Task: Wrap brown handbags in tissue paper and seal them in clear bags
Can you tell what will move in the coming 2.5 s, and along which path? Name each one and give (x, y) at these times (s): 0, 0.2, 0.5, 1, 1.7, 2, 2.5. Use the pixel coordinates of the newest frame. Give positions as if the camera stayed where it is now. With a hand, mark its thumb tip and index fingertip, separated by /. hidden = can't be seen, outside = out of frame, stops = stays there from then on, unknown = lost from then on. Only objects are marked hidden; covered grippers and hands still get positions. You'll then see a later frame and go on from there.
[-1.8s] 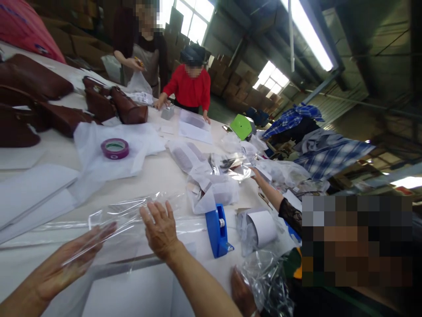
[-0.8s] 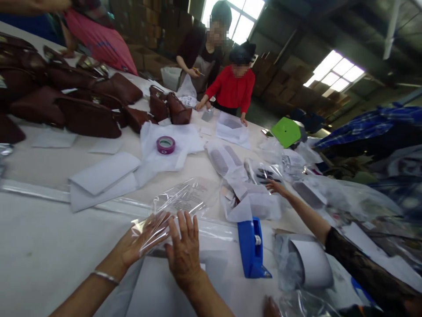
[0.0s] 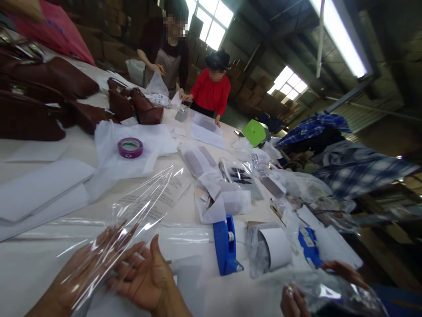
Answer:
clear plastic bag with printed text: (135, 220) (141, 218) (146, 206) (145, 223) (165, 211) (185, 231) (174, 235)
right hand: (163, 232)/(134, 245) (156, 242)/(117, 261) (148, 254)/(122, 264) (159, 261)/(152, 271) (182, 242)/(179, 240) (183, 235)/(186, 244) (141, 268)/(148, 257)

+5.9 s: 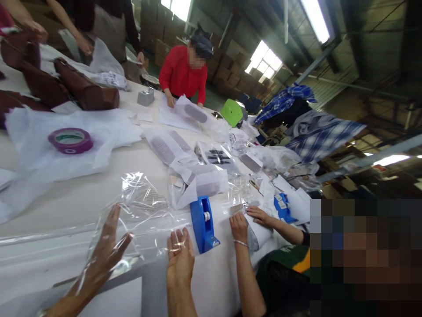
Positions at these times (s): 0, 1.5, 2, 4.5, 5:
clear plastic bag with printed text: (135, 222) (144, 214) (121, 213) (103, 204) (109, 211)
left hand: (130, 229)/(118, 205) (140, 225)/(126, 201) (103, 265)/(118, 234) unknown
right hand: (181, 234)/(183, 228) (187, 236)/(183, 234) (157, 233)/(162, 236) (102, 260)/(109, 258) (120, 255)/(121, 255)

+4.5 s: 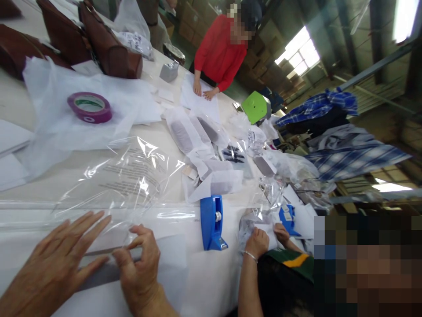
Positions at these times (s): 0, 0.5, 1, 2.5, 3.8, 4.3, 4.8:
clear plastic bag with printed text: (122, 189) (126, 197) (128, 195) (129, 178) (172, 207) (171, 192) (143, 208)
right hand: (118, 252)/(124, 249) (135, 246)/(136, 246) (138, 243)/(136, 249) (150, 219)/(158, 223) unknown

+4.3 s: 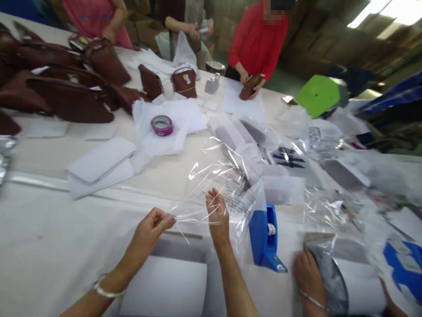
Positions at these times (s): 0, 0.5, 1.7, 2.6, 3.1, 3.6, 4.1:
clear plastic bag with printed text: (218, 194) (196, 204) (107, 188) (143, 189) (149, 194) (153, 202) (176, 215)
left hand: (174, 219)/(166, 224) (146, 203)/(151, 216) (72, 245)/(78, 245) (110, 267)/(120, 239) (110, 280)/(123, 245) (88, 285)/(110, 244) (50, 310)/(77, 260)
right hand: (212, 208)/(216, 198) (190, 287)/(190, 293) (155, 284)/(160, 254) (154, 274)/(158, 247) (156, 274)/(159, 248) (158, 275)/(161, 250) (154, 284)/(160, 252)

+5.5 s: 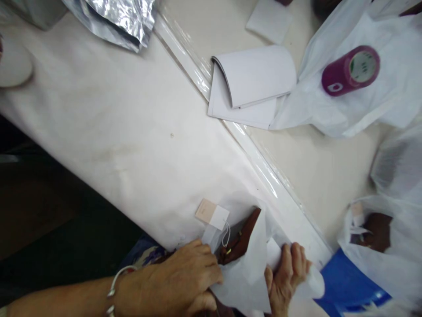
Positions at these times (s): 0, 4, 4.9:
clear plastic bag with printed text: hidden outside (385, 196)
right hand: (266, 266)/(290, 250) outside outside/(408, 236)

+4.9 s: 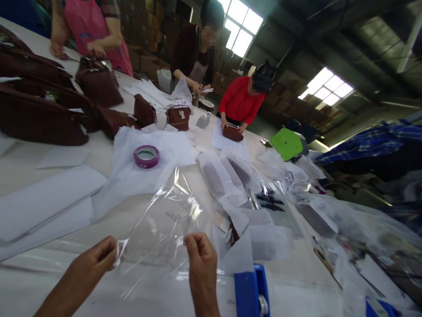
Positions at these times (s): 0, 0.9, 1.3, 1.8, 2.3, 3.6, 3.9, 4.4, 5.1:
clear plastic bag with printed text: (162, 231) (174, 230) (171, 236) (181, 238) (170, 231) (163, 258) (157, 279) (163, 269) (166, 272)
left hand: (122, 247)/(115, 258) (145, 248)/(148, 250) (138, 260)/(139, 259) (139, 263)/(145, 261) (128, 251)/(126, 254) (115, 306)/outside outside outside outside
right hand: (190, 237)/(186, 247) (164, 255)/(160, 229) (199, 295)/(187, 264) (214, 262)/(215, 259) (205, 271)/(209, 269) outside outside unknown

